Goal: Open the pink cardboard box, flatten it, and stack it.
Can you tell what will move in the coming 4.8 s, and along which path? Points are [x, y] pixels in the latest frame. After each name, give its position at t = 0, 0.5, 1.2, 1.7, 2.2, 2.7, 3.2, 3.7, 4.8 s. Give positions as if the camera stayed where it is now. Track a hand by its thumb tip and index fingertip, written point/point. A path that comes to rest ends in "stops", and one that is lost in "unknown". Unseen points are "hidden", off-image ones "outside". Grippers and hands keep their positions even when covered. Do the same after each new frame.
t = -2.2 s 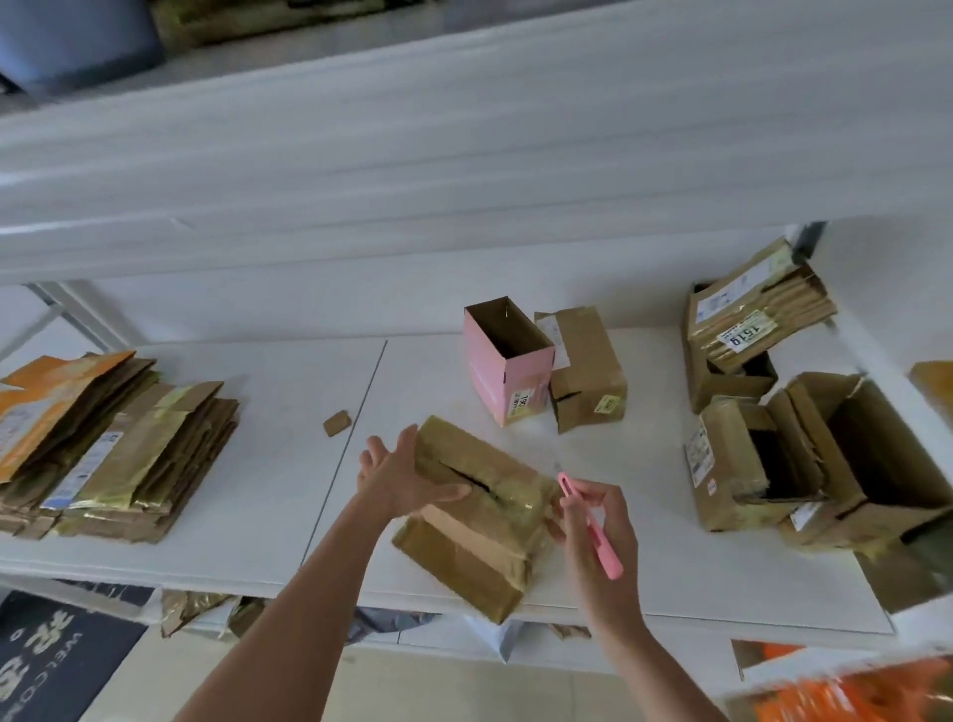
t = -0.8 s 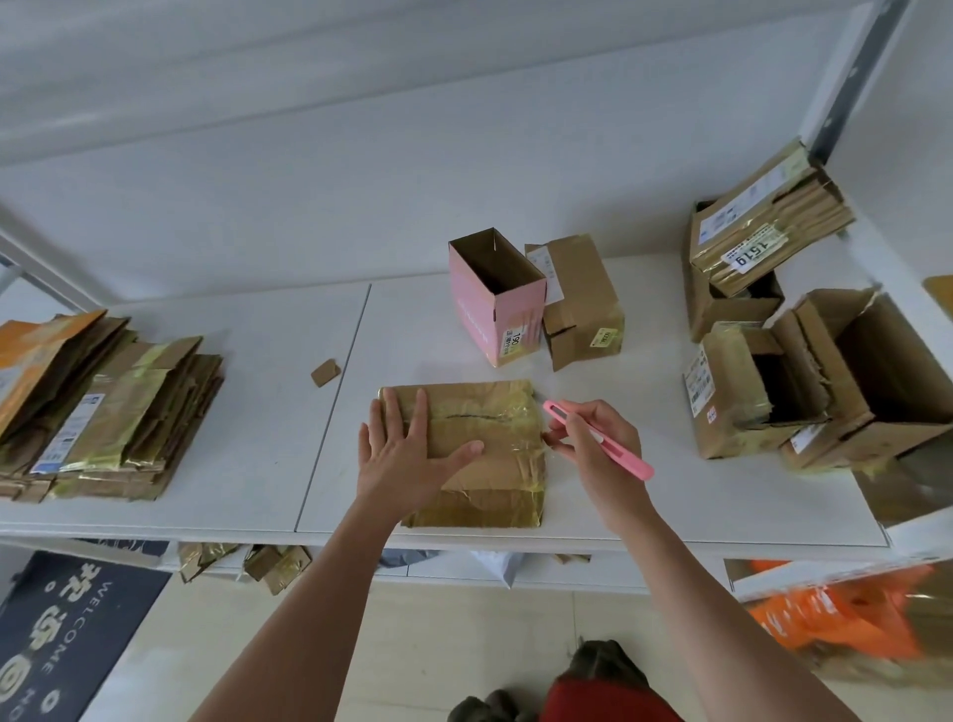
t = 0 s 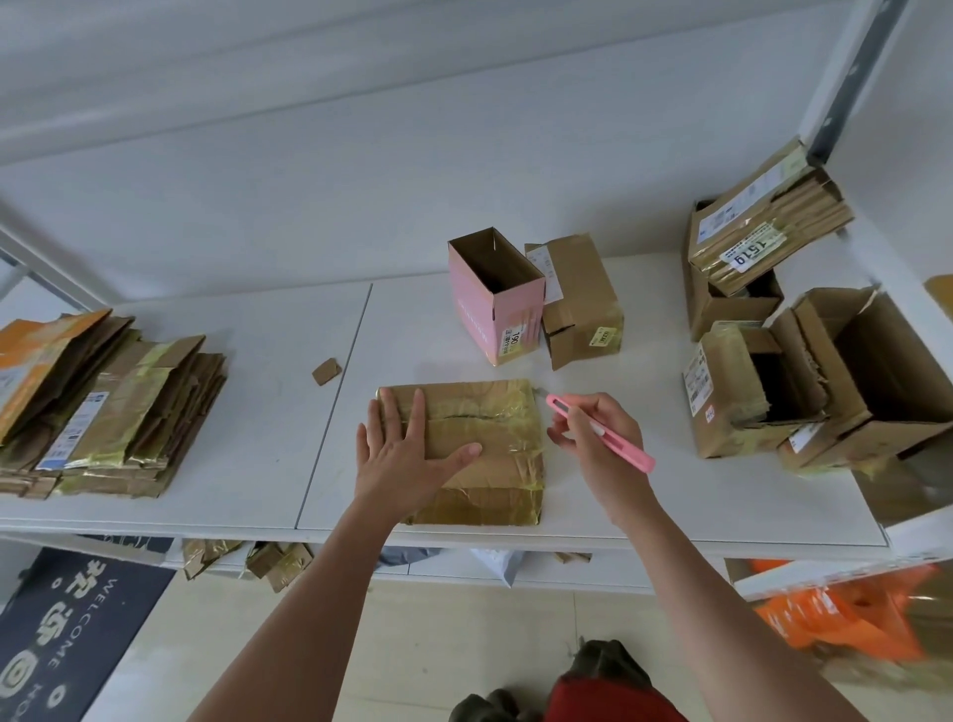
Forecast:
brown taped cardboard box: [465, 451] [461, 452] [459, 451] [432, 470] [454, 459] [466, 469] stops
pink utility knife: [599, 432] [602, 455] [583, 449] [513, 466] [558, 479] [579, 411] [593, 463] [590, 461] [606, 525]
left hand: [477, 446]/[414, 386] [476, 441]/[414, 386] [462, 425]/[402, 395] [405, 429]/[377, 478] [432, 433]/[380, 379] [425, 430]/[374, 444] [418, 432]/[431, 377] [466, 445]/[452, 393] [462, 433]/[452, 385]
right hand: [568, 411]/[558, 411] [571, 436]/[560, 438] [550, 424]/[545, 429] [484, 441]/[477, 441] [531, 447]/[526, 450] [555, 385]/[549, 390] [566, 427]/[560, 427] [563, 429]/[556, 427] [564, 493]/[566, 503]

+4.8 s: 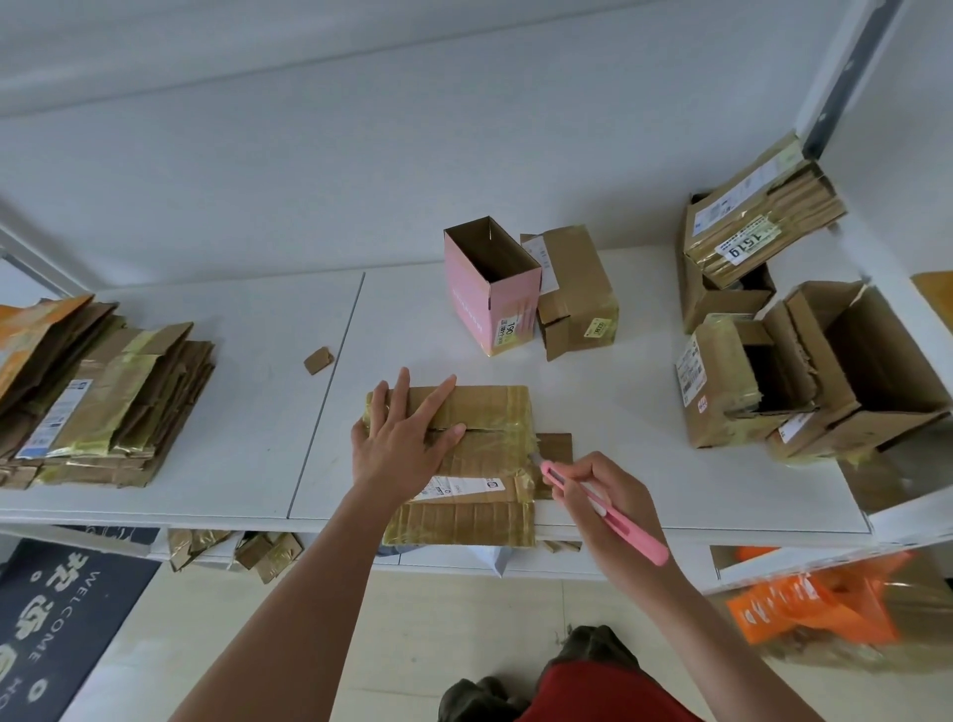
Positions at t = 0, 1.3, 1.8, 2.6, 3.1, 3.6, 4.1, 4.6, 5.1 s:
brown taped cardboard box: [462, 463] [465, 460] [419, 429] [411, 436] [414, 432] [390, 406] stops
pink utility knife: [603, 512] [628, 461] [595, 447] stops
left hand: [459, 422]/[449, 374] [453, 409]/[428, 376] [406, 397]/[359, 392] [392, 429]/[403, 439] [391, 427]/[399, 443] [367, 426]/[373, 409] [366, 424]/[375, 421] [386, 435]/[380, 413] [374, 445]/[373, 422]
right hand: [561, 481]/[563, 491] [593, 434]/[600, 430] [519, 410]/[527, 374] [402, 441]/[445, 373] [413, 433]/[449, 377] [416, 424]/[435, 381] [396, 455]/[428, 383] [384, 463]/[439, 389] [414, 467]/[417, 413]

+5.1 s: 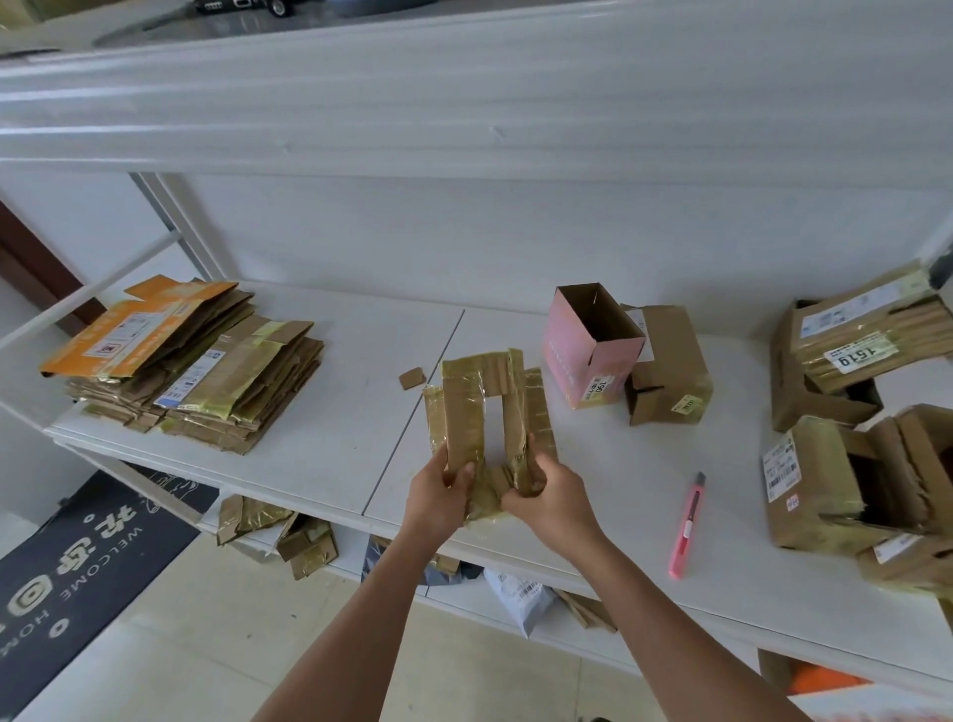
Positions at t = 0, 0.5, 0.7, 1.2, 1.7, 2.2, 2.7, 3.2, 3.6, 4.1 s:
brown taped cardboard box: [490, 432] [515, 441] [513, 440] [514, 441] [516, 448] [524, 449] [501, 450] [505, 444] [510, 410] [501, 400]
left hand: [468, 464]/[469, 442] [468, 466]/[471, 452] [469, 470]/[470, 456] [472, 470]/[473, 455] [469, 474]/[467, 447] [505, 445]/[476, 397] [459, 435]/[460, 451] [464, 404]/[449, 420] [455, 426]/[380, 392] [381, 435]/[401, 413]
right hand: [504, 492]/[513, 444] [547, 513]/[534, 481] [548, 512]/[539, 479] [546, 453]/[588, 397] [519, 409]/[521, 344] [537, 401]/[529, 361] [519, 416]/[537, 372] [563, 377]/[560, 410] [590, 386]/[579, 385] [587, 405]/[578, 395]

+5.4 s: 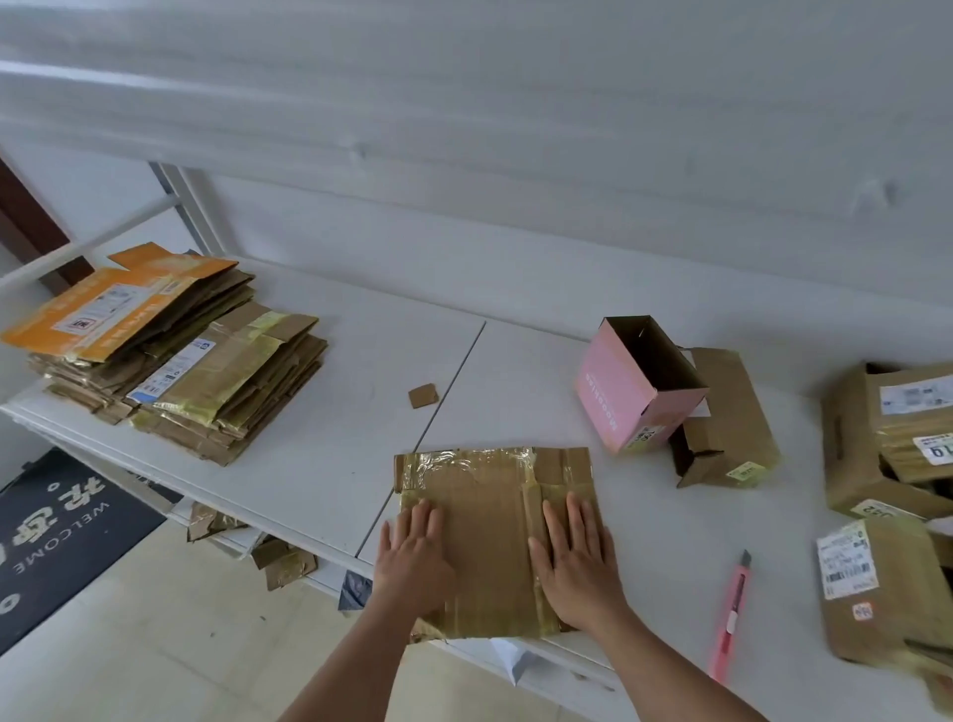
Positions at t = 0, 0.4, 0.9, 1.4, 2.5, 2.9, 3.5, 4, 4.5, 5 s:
brown taped cardboard box: [493, 536] [495, 541] [494, 538] [486, 526] [441, 490] [442, 480] stops
pink cardboard box: [639, 386] [639, 386] [639, 386] [639, 386] [639, 386] [639, 386] [617, 421] [579, 530] [616, 549] [648, 562]
pink utility knife: [731, 618] [731, 618] [731, 618] [731, 618] [731, 618] [731, 618] [731, 618] [731, 618] [714, 641] [769, 521]
left hand: [438, 559]/[436, 496] [444, 552]/[442, 476] [471, 553]/[447, 507] [473, 519]/[419, 478] [439, 536]/[404, 479] [438, 503]/[399, 467] [477, 503]/[476, 473] [574, 514]/[559, 503] [635, 528]/[619, 519] [681, 548]/[616, 548]
right hand: [536, 530]/[555, 490] [542, 538]/[547, 512] [530, 546]/[534, 511] [539, 556]/[549, 522] [473, 494]/[508, 448] [594, 407]/[632, 352] [658, 475]/[649, 475] [636, 593]/[626, 607] [744, 701]/[744, 642] [718, 488]/[703, 469]

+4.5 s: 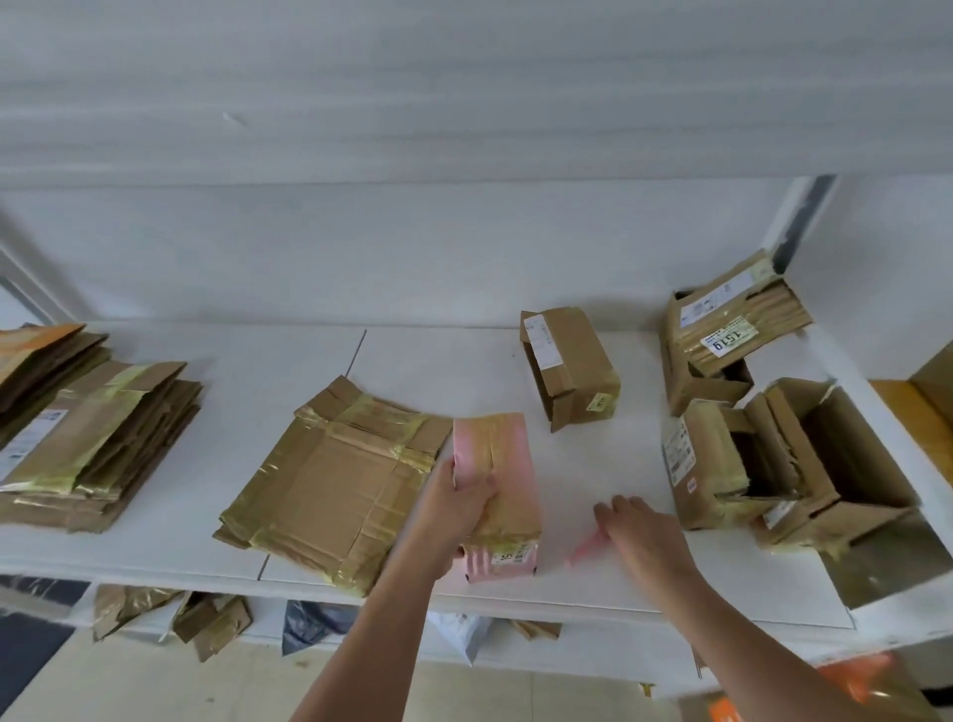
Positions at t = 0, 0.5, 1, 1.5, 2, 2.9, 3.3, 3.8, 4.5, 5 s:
pink cardboard box: [496, 494] [534, 497] [538, 510] [531, 510] [530, 508] [528, 504] [536, 502] [536, 464] [548, 484] [540, 489]
pink utility knife: [590, 546] [593, 421] [583, 441] [555, 449] [554, 454] [625, 521] [694, 568] [832, 566] [725, 453] [739, 482]
left hand: [496, 467]/[485, 465] [532, 471]/[491, 491] [476, 449]/[466, 431] [478, 448]/[473, 436] [478, 448]/[471, 439] [480, 449]/[470, 440] [481, 450]/[472, 442] [481, 446]/[462, 448] [517, 461]/[483, 437] [527, 470]/[478, 429]
right hand: [627, 590]/[616, 540] [546, 412]/[533, 400] [518, 430]/[517, 425] [513, 437]/[513, 437] [512, 445]/[516, 443] [554, 501]/[569, 502] [590, 536]/[611, 546] [689, 537]/[686, 524] [639, 436]/[628, 440] [635, 461]/[628, 464]

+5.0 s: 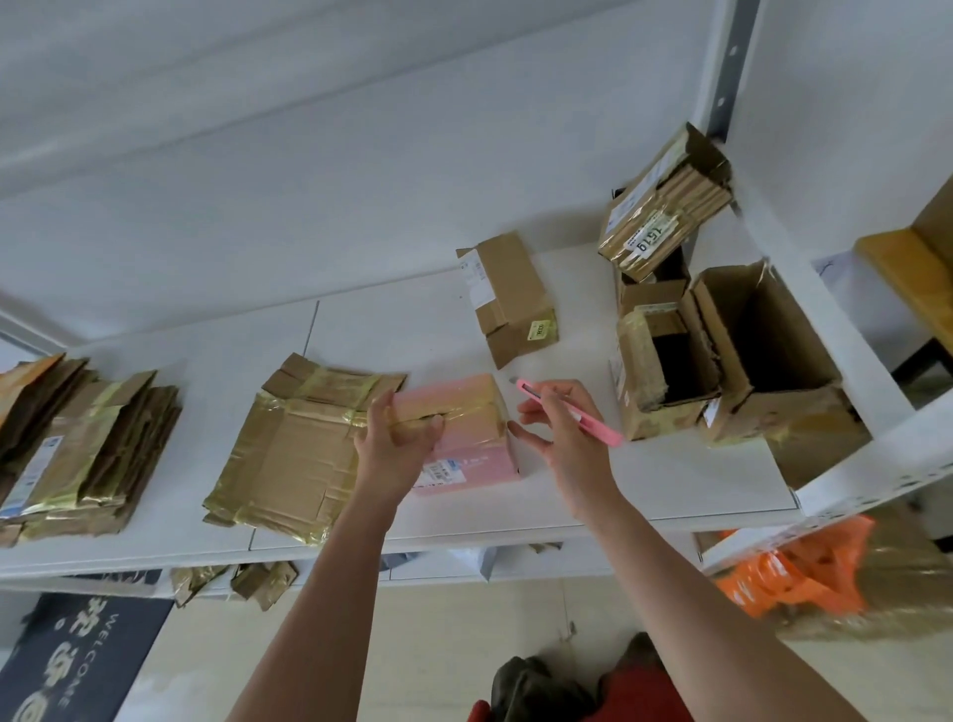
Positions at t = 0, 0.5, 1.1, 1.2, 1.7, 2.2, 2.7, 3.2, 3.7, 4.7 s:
pink cardboard box: [453, 435] [453, 433] [454, 433] [454, 433] [452, 433] [454, 433] [455, 433] [455, 435] [469, 423] [480, 435]
pink utility knife: [567, 411] [566, 411] [562, 419] [561, 418] [557, 413] [562, 432] [569, 446] [575, 472] [577, 407] [570, 400]
left hand: [444, 418]/[398, 387] [438, 418]/[395, 389] [436, 415]/[394, 387] [436, 415]/[395, 387] [436, 412]/[391, 386] [435, 413]/[391, 387] [434, 413]/[391, 386] [435, 414]/[391, 384] [461, 405]/[401, 369] [487, 449]/[458, 371]
right hand: [539, 392]/[530, 396] [538, 391]/[528, 400] [537, 400]/[531, 414] [536, 398]/[530, 411] [534, 393]/[527, 407] [535, 414]/[537, 431] [540, 422]/[544, 442] [546, 446]/[547, 464] [547, 378]/[552, 395] [548, 372]/[545, 384]

